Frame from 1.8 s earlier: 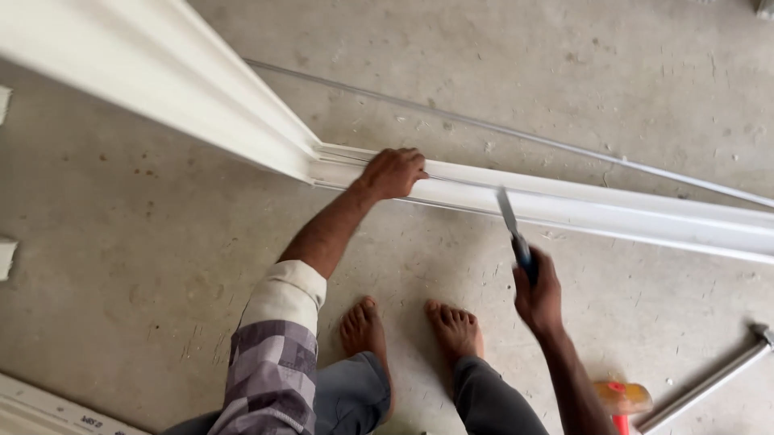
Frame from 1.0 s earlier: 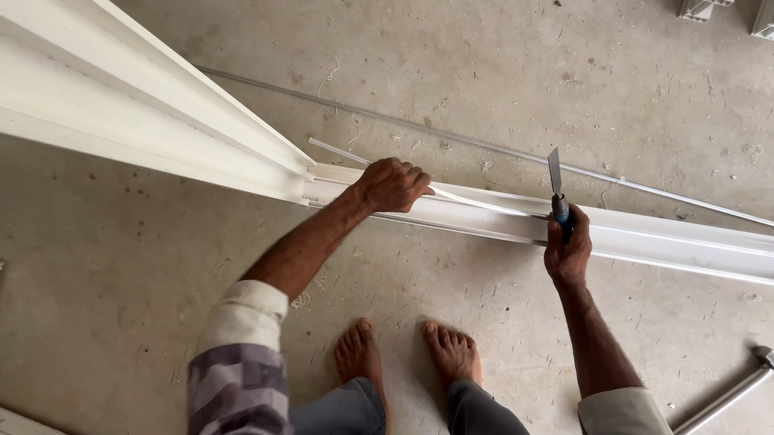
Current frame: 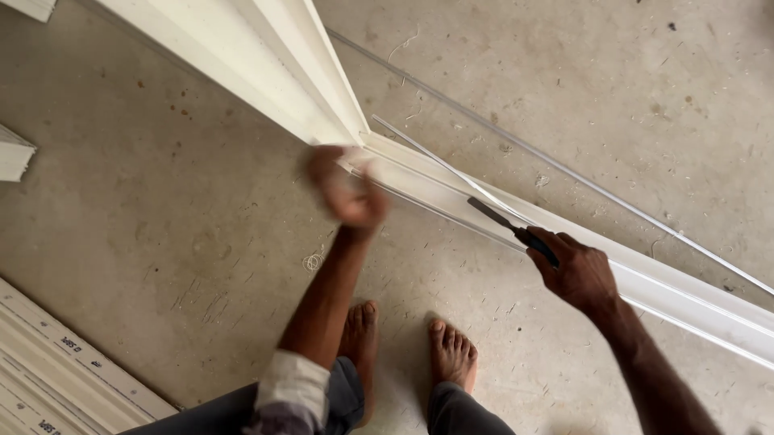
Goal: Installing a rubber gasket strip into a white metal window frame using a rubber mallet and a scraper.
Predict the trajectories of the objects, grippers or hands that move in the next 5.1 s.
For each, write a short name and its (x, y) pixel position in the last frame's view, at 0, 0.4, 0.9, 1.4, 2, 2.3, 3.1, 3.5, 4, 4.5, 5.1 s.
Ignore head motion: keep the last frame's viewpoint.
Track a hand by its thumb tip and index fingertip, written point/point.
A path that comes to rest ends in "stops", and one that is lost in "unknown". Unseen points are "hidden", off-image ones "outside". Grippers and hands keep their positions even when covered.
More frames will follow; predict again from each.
blue-handled scraper: (520, 233) (517, 224) (511, 262) (516, 237) (478, 217) (478, 221) (456, 201) (495, 242) (508, 235) stops
left hand: (364, 164)/(351, 152) (196, 121)/(191, 59) (188, 120)/(203, 60) (183, 108)/(200, 51) (207, 108)/(246, 85) (214, 107)/(256, 79) (237, 106)/(263, 85) (220, 98)/(262, 75) (208, 101)/(247, 56) unknown
right hand: (530, 252)/(529, 231) (531, 245)/(523, 223) (527, 289)/(531, 263) (528, 258)/(528, 234) (494, 238)/(488, 214) (489, 235)/(483, 209) (468, 221)/(467, 193) (508, 262)/(506, 240) (525, 254)/(516, 237) (523, 248)/(513, 235) (519, 248)/(512, 237)

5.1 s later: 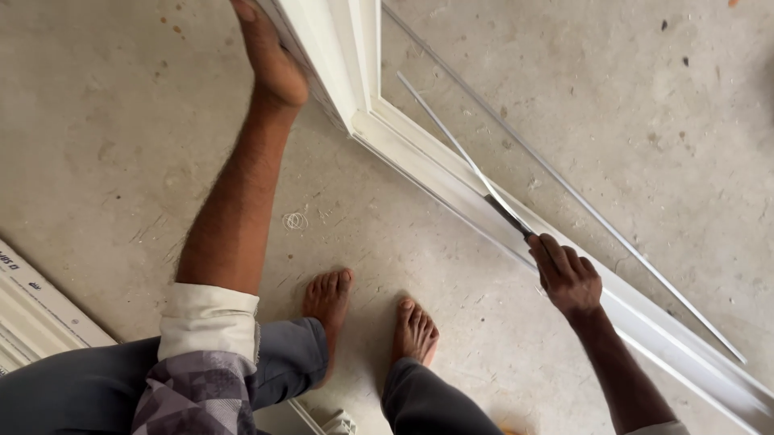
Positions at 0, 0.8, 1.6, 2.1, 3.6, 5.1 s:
blue-handled scraper: (527, 234) (497, 215) (509, 225) (510, 217) (476, 206) (548, 363)
thin silvery gasket strip: (483, 178) (483, 178) (483, 178) (483, 178) (483, 178) (545, 220)
left hand: (255, 18)/outside (273, 16)/(309, 5) (280, 20)/(324, 29) (283, 22)/(309, 15) (281, 33)/(348, 32) (498, 166)/(497, 155)
right hand: (536, 252)/(534, 240) (519, 235)/(511, 220) (519, 238)/(520, 227) (518, 228)/(520, 219) (489, 213)/(479, 198) (524, 327)/(533, 318)

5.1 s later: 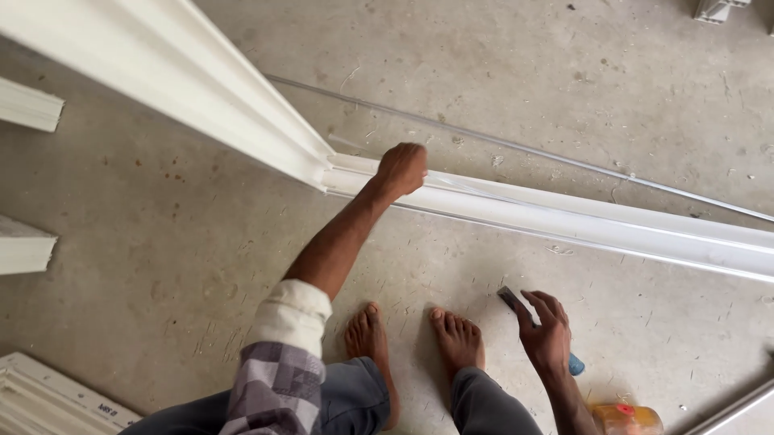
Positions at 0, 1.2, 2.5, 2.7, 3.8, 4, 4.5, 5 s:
blue-handled scraper: (538, 329) (530, 313) stops
thin silvery gasket strip: (487, 197) (465, 193) (475, 201) (479, 203) stops
left hand: (423, 172)/(417, 164) (417, 182)/(416, 184) (402, 182)/(386, 182) (407, 187)/(392, 184) (404, 185)/(398, 182) (401, 185)/(401, 183) (395, 184)/(394, 176) (397, 188)/(386, 182)
right hand: (516, 304)/(521, 290) (476, 192)/(479, 190) (437, 194)/(439, 196) (437, 195)/(441, 196) (441, 191)/(446, 190) (446, 191)/(451, 191) (448, 194)/(458, 196) (436, 191)/(458, 196)

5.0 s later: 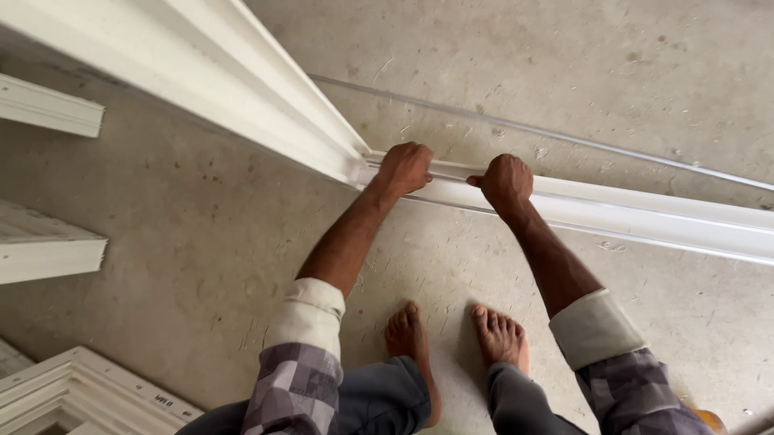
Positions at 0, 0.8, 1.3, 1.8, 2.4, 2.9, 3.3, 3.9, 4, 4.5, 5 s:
yellow mallet with orange handle: (709, 422) (709, 422) (709, 422) (709, 422) (709, 422) outside (587, 373) (480, 313) (481, 308) (510, 269) (530, 253)
thin silvery gasket strip: (518, 190) (517, 187) (519, 191) (535, 186) (563, 187) (563, 189) (539, 182) (507, 188) (512, 178) (524, 186) (525, 189)
left hand: (429, 180)/(418, 174) (414, 174)/(415, 173) (422, 173)/(418, 169) (418, 179)/(409, 157) (426, 194)/(416, 160) (439, 191)/(430, 158) (426, 191)/(416, 158) stops
right hand: (469, 183)/(493, 188) (447, 181)/(475, 175) (558, 248)/(561, 243) unknown

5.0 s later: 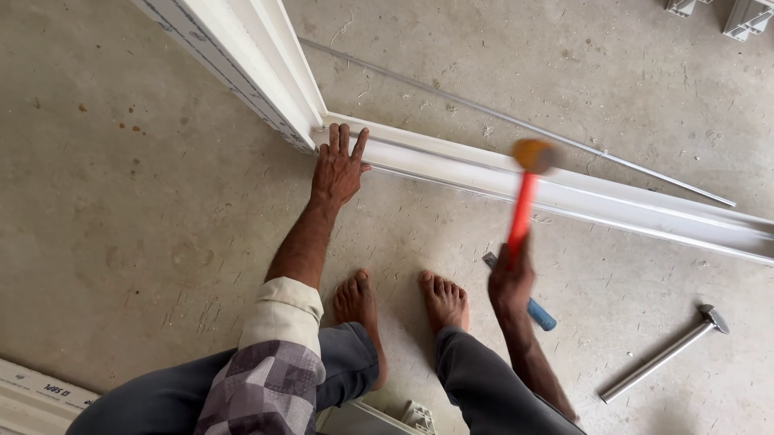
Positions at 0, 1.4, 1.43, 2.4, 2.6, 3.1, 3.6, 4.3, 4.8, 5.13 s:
yellow mallet with orange handle: (522, 214) (539, 214) (522, 221) (454, 210) (455, 192) (486, 197) (490, 193) (449, 204) (454, 204) (456, 219)
thin silvery gasket strip: (469, 166) (459, 170) (460, 172) (450, 170) (450, 169) (449, 172) (451, 168) (447, 170) stops
left hand: (369, 165)/(362, 129) (352, 143)/(353, 142) (353, 143)/(353, 142) (349, 143)/(349, 145) (349, 140)/(349, 145) (352, 141)/(352, 143) (350, 142)/(351, 144) (347, 142)/(345, 139) (346, 144)/(347, 135) (346, 152)/(351, 143)
right hand: (510, 246)/(530, 225) (510, 248)/(538, 227) (503, 251)/(531, 231) (463, 242)/(479, 218) (452, 239)/(471, 210) (473, 238)/(495, 214) (470, 236)/(488, 212) (461, 246)/(478, 218) (455, 247)/(472, 220) (452, 245)/(467, 222)

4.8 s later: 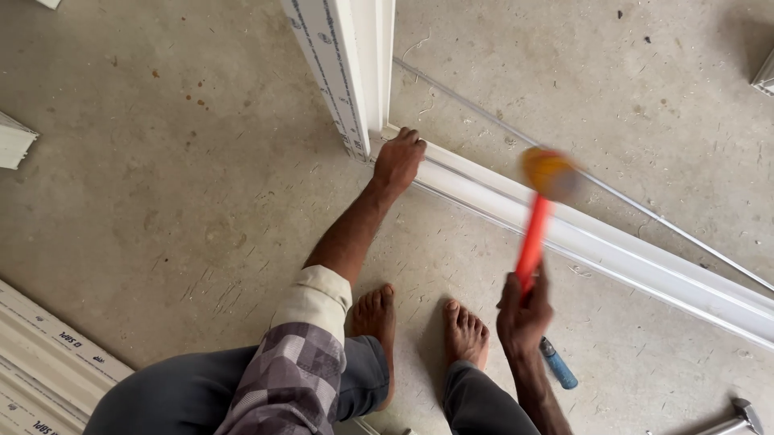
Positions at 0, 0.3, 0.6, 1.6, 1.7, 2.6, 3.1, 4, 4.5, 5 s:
yellow mallet with orange handle: (535, 234) (540, 249) (573, 247) (538, 284) (527, 286) (514, 297) (513, 302) (503, 318) (506, 320) (525, 322)
left hand: (412, 154)/(415, 147) (412, 163)/(419, 155) (412, 168)/(420, 157) (412, 156)/(413, 148) (404, 152)/(414, 147) (456, 173)/(454, 172) (455, 181)/(464, 170) (455, 167)/(456, 172) (460, 176)/(456, 174) (452, 168)/(426, 173)
right hand: (510, 277)/(532, 255) (510, 274)/(530, 255) (526, 281)/(553, 260) (512, 322)/(524, 304) (506, 323)/(516, 306) (496, 330)/(501, 320) (496, 333)/(501, 326) (495, 352)/(502, 342) (501, 340)/(511, 336) (504, 248)/(506, 233)

